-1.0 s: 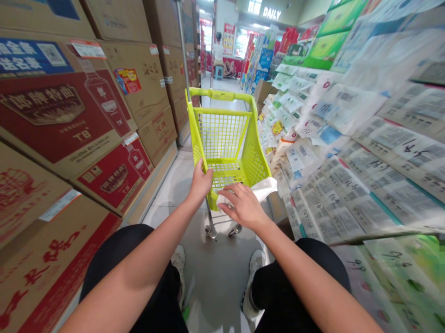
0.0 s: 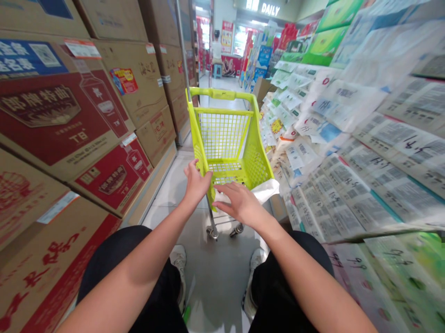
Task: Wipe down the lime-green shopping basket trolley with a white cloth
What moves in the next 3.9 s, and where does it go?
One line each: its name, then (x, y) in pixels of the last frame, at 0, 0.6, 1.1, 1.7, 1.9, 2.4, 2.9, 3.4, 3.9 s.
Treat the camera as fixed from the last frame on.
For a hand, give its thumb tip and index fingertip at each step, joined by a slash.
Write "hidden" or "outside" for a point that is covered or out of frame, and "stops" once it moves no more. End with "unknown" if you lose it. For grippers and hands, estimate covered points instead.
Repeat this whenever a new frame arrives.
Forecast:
lime-green shopping trolley: (227, 152) (227, 151) (230, 154) (230, 154) (227, 154) (217, 153) (204, 157) (204, 160) (209, 161)
white cloth: (256, 192) (242, 196) (260, 192) (263, 192) (262, 193) (261, 189) (262, 184) (264, 182) (245, 181)
left hand: (209, 171)/(200, 159) (217, 199)/(216, 194) (212, 187)/(217, 169) (221, 189)/(219, 171) (227, 190)/(223, 172) (238, 190)/(235, 173) (186, 160)/(179, 143) (201, 170)/(187, 160) (214, 175)/(210, 166)
right hand: (214, 204)/(213, 188) (243, 201)/(254, 197) (226, 207)/(233, 199) (225, 202)/(235, 200) (231, 197)/(239, 198) (244, 190)/(251, 194) (254, 187)/(259, 189) (246, 181)/(251, 181) (237, 175)/(240, 165)

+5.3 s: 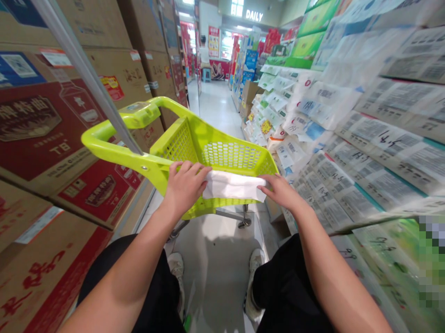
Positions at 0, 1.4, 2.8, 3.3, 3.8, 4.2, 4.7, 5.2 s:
white cloth: (235, 186) (256, 183) (239, 180) (252, 185) (238, 181) (255, 181) (241, 178) (256, 178)
left hand: (205, 180)/(212, 172) (196, 169)/(193, 165) (201, 172)/(201, 164) (180, 167)/(179, 164) (200, 173)/(203, 166) (197, 169)/(198, 162) (206, 170)/(205, 164) (200, 167)/(200, 163)
right hand: (259, 186)/(256, 179) (245, 177)/(249, 176) (206, 180)/(213, 165) (250, 177)/(254, 182) (210, 177)/(211, 168) (248, 175)/(250, 174) (213, 184)/(221, 163) (237, 174)/(244, 163)

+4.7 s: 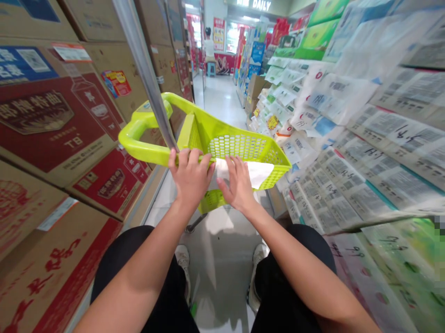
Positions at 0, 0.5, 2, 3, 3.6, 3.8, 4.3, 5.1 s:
white cloth: (248, 173) (263, 174) (250, 177) (239, 178) (238, 178) (244, 179) (238, 176) (244, 179)
left hand: (213, 165)/(212, 159) (207, 161)/(207, 157) (203, 163)/(202, 162) (203, 163)/(196, 163) (192, 165)/(192, 162) (199, 166)/(194, 162) (206, 164)/(201, 161) (212, 170)/(208, 166)
right hand: (219, 178)/(227, 157) (243, 169)/(251, 158) (255, 167)/(255, 168) (238, 173)/(237, 167) (224, 175)/(236, 172) (232, 175)/(244, 174) (219, 172)/(228, 169) (222, 172)/(230, 170)

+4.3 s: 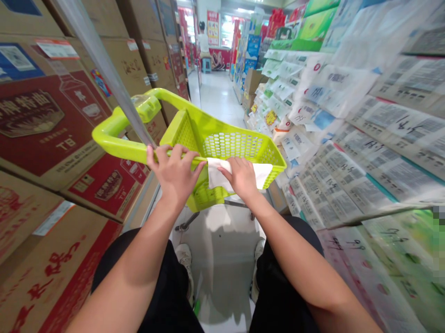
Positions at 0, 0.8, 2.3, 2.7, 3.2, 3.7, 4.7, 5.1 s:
white cloth: (238, 173) (244, 176) (248, 176) (259, 175) (235, 174) (258, 172) (245, 174) (240, 179)
left hand: (204, 162)/(199, 159) (210, 168)/(206, 164) (194, 164)/(193, 153) (154, 168)/(162, 161) (166, 160)/(163, 154) (159, 147)/(149, 148) (160, 148)/(152, 150) (161, 150)/(150, 152)
right hand: (218, 170)/(227, 166) (221, 170)/(229, 167) (237, 170)/(240, 169) (260, 161)/(259, 163) (218, 168)/(222, 162) (257, 161)/(260, 164) (235, 173)/(239, 162) (214, 184)/(228, 162)

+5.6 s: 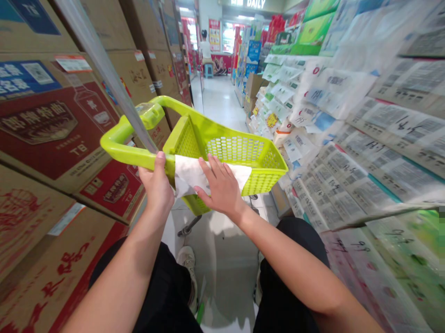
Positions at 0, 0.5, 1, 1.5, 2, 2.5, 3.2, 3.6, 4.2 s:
white cloth: (207, 176) (263, 173) (227, 171) (260, 170) (223, 174) (262, 172) (247, 177) (230, 174) (256, 170)
left hand: (161, 152)/(156, 154) (166, 152)/(159, 152) (186, 156)/(177, 155) (184, 154)/(178, 154) (186, 158)/(175, 160) (179, 154)/(171, 155) (165, 153)/(161, 157) (186, 162)/(174, 160) (187, 155)/(166, 147)
right hand: (194, 188)/(200, 159) (253, 173)/(263, 160) (210, 177)/(222, 154) (258, 164)/(257, 158) (213, 195)/(216, 160) (260, 164)/(262, 159) (247, 169)/(247, 169) (222, 175)/(227, 162) (256, 163)/(256, 160)

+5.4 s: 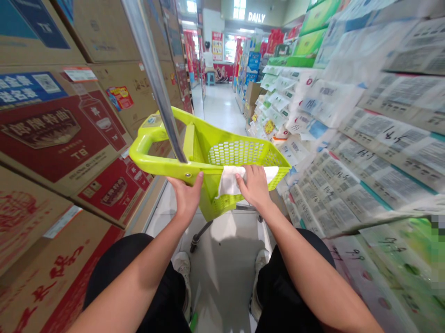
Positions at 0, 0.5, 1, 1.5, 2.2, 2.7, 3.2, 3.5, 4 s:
lime-green shopping trolley: (210, 163) (209, 162) (208, 163) (209, 161) (211, 163) (205, 161) (199, 162) (207, 159) (213, 162)
white cloth: (243, 179) (239, 178) (233, 180) (239, 178) (232, 182) (251, 176) (242, 179) (221, 174) (249, 177)
left hand: (203, 173)/(174, 164) (188, 166)/(165, 162) unknown
right hand: (237, 175)/(241, 168) (241, 174)/(244, 168) (225, 178)/(233, 171) (239, 173)/(243, 169) (231, 171)/(227, 168) (255, 167)/(258, 170) (238, 173)/(243, 170) (215, 167)/(214, 167) (247, 168)/(248, 170)

